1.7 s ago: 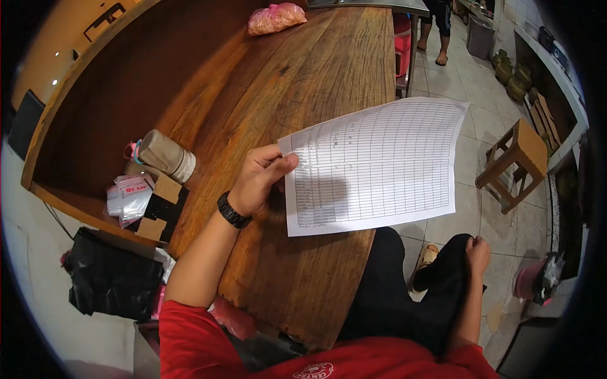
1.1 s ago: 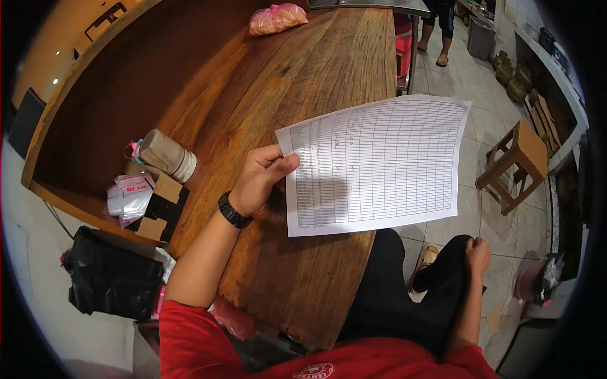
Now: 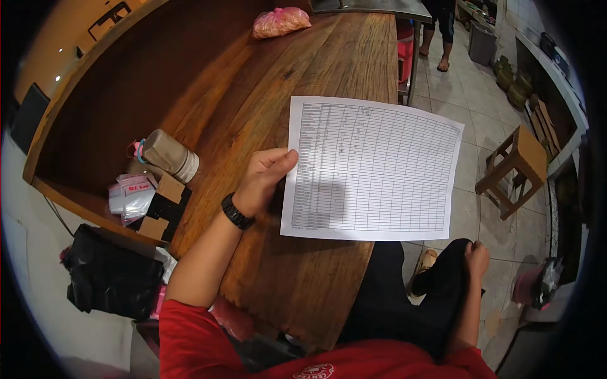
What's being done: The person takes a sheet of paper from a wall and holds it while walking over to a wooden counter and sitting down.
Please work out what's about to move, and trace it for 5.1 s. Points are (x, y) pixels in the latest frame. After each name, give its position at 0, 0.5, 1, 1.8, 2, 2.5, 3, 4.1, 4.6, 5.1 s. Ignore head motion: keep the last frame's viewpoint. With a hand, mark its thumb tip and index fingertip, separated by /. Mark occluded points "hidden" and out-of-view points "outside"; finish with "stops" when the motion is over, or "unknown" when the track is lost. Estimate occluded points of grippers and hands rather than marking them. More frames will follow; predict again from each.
white printed sheet of paper: (374, 169) (375, 169) (376, 170) (376, 170) (376, 170) (378, 171) (378, 171) (388, 176) (376, 184) (355, 177)
left hand: (290, 153)/(308, 162) (293, 155)/(309, 162) (295, 156)/(310, 162) (295, 156)/(312, 160) (294, 156)/(311, 160) (295, 154)/(308, 165) (296, 157)/(304, 176) (299, 159)/(307, 163) (278, 138)/(311, 154) (273, 141)/(303, 149)
right hand: (471, 243)/(474, 250) (472, 244)/(474, 250) (472, 244)/(474, 249) (472, 244)/(474, 250) (471, 244)/(474, 250) (472, 243)/(475, 249) (473, 226)/(460, 235) (466, 217)/(453, 208) (454, 215)/(440, 210) (481, 208)/(484, 198)

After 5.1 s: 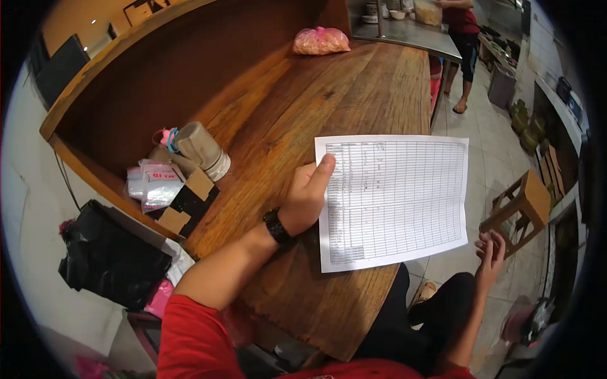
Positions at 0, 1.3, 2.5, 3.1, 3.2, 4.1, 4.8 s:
right hand: (489, 242)/(492, 233) (466, 275)/(470, 270) stops

